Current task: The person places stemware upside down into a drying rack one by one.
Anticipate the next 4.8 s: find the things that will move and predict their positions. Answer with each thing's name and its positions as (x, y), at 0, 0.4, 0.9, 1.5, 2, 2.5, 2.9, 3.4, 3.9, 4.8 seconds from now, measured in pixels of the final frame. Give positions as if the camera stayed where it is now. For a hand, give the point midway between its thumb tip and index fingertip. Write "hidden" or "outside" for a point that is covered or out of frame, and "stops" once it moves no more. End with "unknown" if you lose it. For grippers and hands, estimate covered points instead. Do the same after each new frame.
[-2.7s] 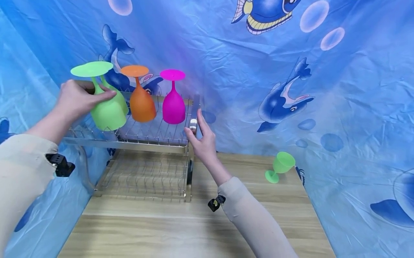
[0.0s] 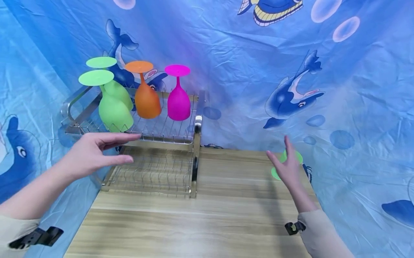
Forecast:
green plastic goblet: (287, 163) (287, 163) (287, 163) (288, 161) (288, 161) (283, 158) (267, 156) (243, 167) (230, 173) (219, 173)
left hand: (131, 148) (153, 177) (170, 189) (181, 193) (181, 197) (183, 198) (189, 196) (202, 187) (210, 183) (204, 184)
right hand: (275, 144) (296, 157) (296, 162) (293, 157) (292, 157) (288, 154) (274, 153) (251, 162) (237, 168) (229, 168)

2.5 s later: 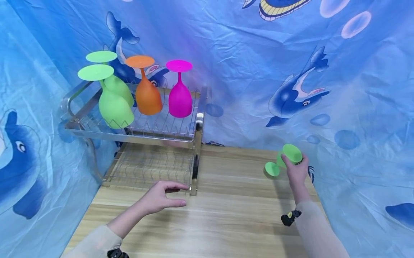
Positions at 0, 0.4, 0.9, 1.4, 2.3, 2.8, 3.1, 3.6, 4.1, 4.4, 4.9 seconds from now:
green plastic goblet: (286, 158) (270, 156) (246, 166) (232, 172) (221, 172) (210, 177) (206, 178) (205, 178) (210, 179) (215, 179) (212, 176)
left hand: (183, 197) (189, 195) (203, 186) (211, 182) (205, 183) (191, 183) (187, 184) (187, 183) (182, 175) (165, 173) (167, 175)
right hand: (291, 154) (277, 152) (254, 161) (239, 168) (231, 168) (227, 174) (221, 176) (217, 176) (224, 177) (229, 177) (225, 176)

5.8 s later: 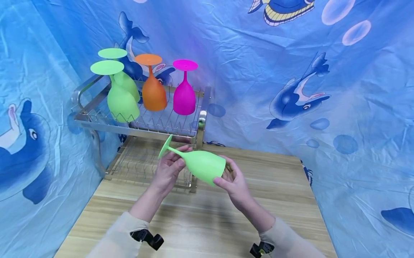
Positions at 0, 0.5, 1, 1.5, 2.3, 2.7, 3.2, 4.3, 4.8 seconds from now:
green plastic goblet: (199, 163) (196, 167) (195, 166) (192, 166) (183, 164) (175, 159) (156, 131) (152, 92) (155, 100)
left hand: (182, 154) (184, 153) (185, 152) (184, 152) (178, 146) (173, 138) (157, 108) (153, 75) (157, 85)
right hand: (212, 169) (208, 171) (205, 170) (202, 171) (193, 172) (194, 170) (212, 147) (204, 114) (202, 113)

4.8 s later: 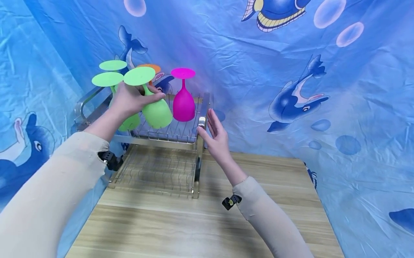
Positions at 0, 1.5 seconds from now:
left hand: (156, 92) (160, 102)

